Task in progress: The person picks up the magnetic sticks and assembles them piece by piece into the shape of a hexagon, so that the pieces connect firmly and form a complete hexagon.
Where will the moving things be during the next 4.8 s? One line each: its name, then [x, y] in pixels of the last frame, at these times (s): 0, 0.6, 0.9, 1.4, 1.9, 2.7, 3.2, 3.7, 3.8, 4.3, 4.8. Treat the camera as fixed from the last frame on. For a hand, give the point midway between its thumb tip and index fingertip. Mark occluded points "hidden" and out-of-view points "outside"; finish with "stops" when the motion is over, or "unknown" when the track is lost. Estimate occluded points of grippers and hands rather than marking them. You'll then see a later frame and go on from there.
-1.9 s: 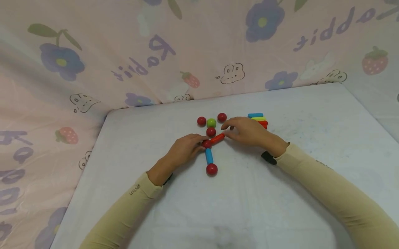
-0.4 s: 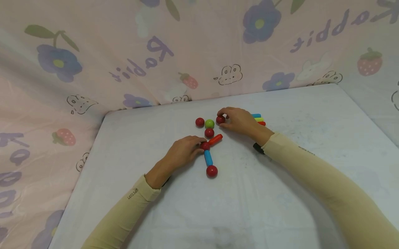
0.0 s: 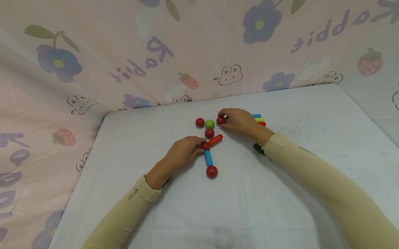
red magnetic ball: [221, 120] [222, 121] [223, 123] [224, 124] [225, 128] [224, 131] stops
right hand: [222, 122] [223, 122] [224, 123] [225, 125] [226, 129] [225, 133] [225, 133] [226, 133] [227, 133] [240, 131] [258, 130]

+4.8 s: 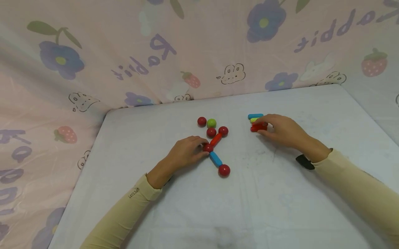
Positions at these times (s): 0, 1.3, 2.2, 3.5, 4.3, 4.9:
red magnetic stick: [258, 129] [260, 131] [260, 131] [258, 130] [254, 129] [249, 128]

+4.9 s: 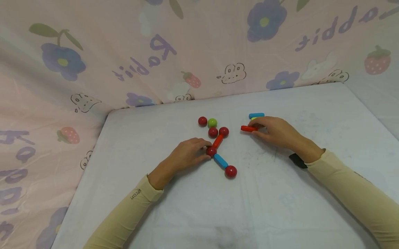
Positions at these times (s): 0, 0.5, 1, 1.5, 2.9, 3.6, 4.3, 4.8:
magnetic stick and ball chain: [217, 157] [217, 158] [217, 158] [218, 159] [220, 166] [219, 172] stops
red magnetic ball: [224, 132] [224, 132] [224, 132] [224, 133] [213, 139] [209, 144] stops
red magnetic stick: [248, 129] [243, 131] [238, 132] [236, 133] [224, 136] [218, 140] stops
left hand: [213, 153] [213, 153] [213, 154] [214, 155] [210, 148] stops
right hand: [255, 132] [248, 133] [243, 134] [241, 135] [230, 137] [223, 141] [220, 135] [213, 134]

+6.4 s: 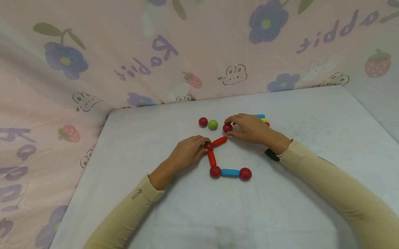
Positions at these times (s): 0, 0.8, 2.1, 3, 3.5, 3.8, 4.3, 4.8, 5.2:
magnetic stick and ball chain: [224, 173] [228, 170] [230, 169] stops
red magnetic stick: [267, 124] [267, 124] [267, 124] [267, 124] [261, 125] [260, 126] [261, 128] [261, 127] [258, 127]
right hand: [229, 130] [231, 130] [228, 134] [257, 125] [265, 128] [266, 129] [266, 130] [266, 130] [262, 130]

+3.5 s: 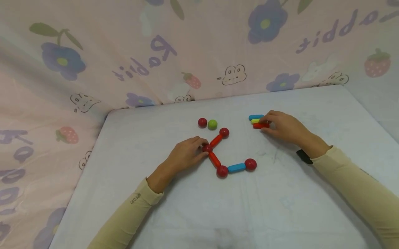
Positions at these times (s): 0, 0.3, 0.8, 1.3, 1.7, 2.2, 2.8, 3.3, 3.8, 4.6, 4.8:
red magnetic stick: [261, 126] [260, 127] [261, 128] [261, 128] [257, 128] [246, 130] [237, 133] [235, 134] [233, 133] stops
right hand: [265, 128] [266, 129] [266, 131] [266, 131] [262, 130] [250, 133] [241, 135] [238, 136] [237, 136] stops

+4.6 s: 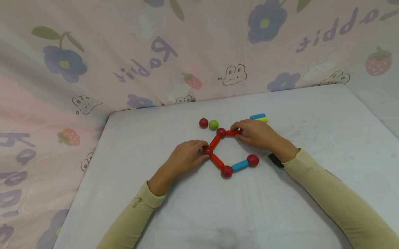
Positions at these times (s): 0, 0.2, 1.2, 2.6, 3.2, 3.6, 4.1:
magnetic stick and ball chain: [234, 168] [234, 168] [239, 167] [244, 165] stops
red magnetic ball: [208, 151] [208, 151] [209, 155] [211, 160] [212, 162] stops
red magnetic stick: [214, 142] [214, 142] [214, 145] [212, 148] [212, 149] stops
red magnetic ball: [221, 133] [220, 133] [218, 134] [212, 137] [212, 137] [211, 138] [210, 139]
red magnetic stick: [233, 133] [232, 133] [229, 134] [223, 134] stops
left hand: [210, 153] [210, 153] [212, 157] [215, 163] [210, 143] [213, 139] [210, 141]
right hand: [236, 135] [235, 135] [234, 136] [227, 135] [226, 135] [226, 135] [227, 130]

